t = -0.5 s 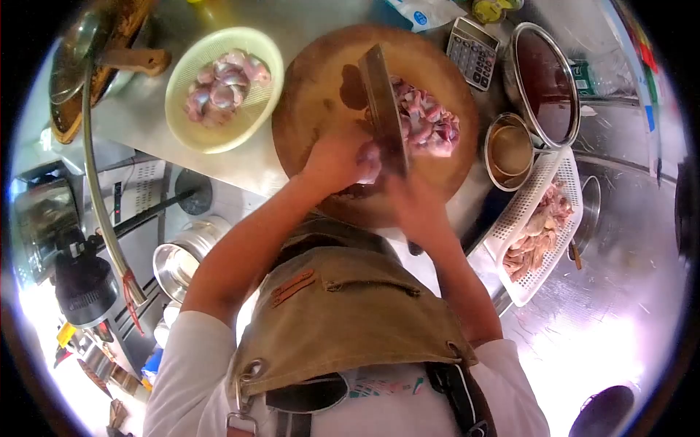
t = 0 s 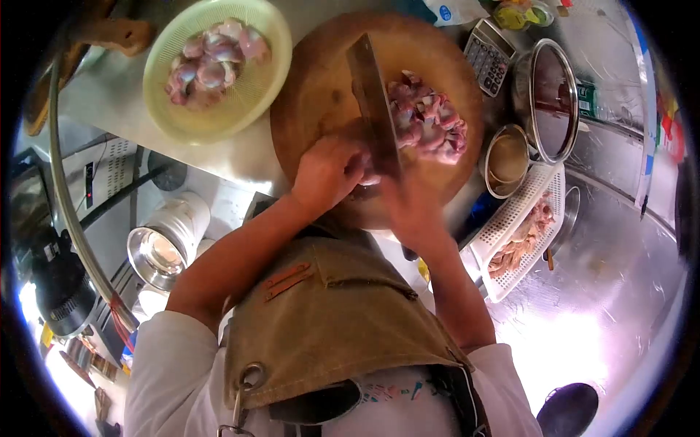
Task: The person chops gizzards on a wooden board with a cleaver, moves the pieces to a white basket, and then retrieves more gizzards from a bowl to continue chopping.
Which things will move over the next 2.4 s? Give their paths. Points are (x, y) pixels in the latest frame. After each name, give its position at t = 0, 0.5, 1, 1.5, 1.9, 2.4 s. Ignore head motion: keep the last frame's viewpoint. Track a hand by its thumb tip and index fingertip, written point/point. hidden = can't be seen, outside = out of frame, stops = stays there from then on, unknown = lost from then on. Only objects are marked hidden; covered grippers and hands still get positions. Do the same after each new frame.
steel cleaver: (376, 111) (364, 106) (400, 89) (350, 115) (350, 101) (497, 119)
raw pink gizzard: (366, 172) (363, 169) (364, 164) (356, 168) (360, 179) (416, 162)
left hand: (356, 164)/(360, 152) (354, 163)/(355, 150) (349, 176)/(349, 165) (352, 166)/(348, 155) (352, 177)/(347, 173) (380, 197)/(389, 183)
right hand: (387, 180)/(395, 181) (376, 166)/(385, 170) (385, 157)/(389, 162) (368, 180)/(377, 178) (361, 169)/(371, 162) (471, 184)/(461, 198)

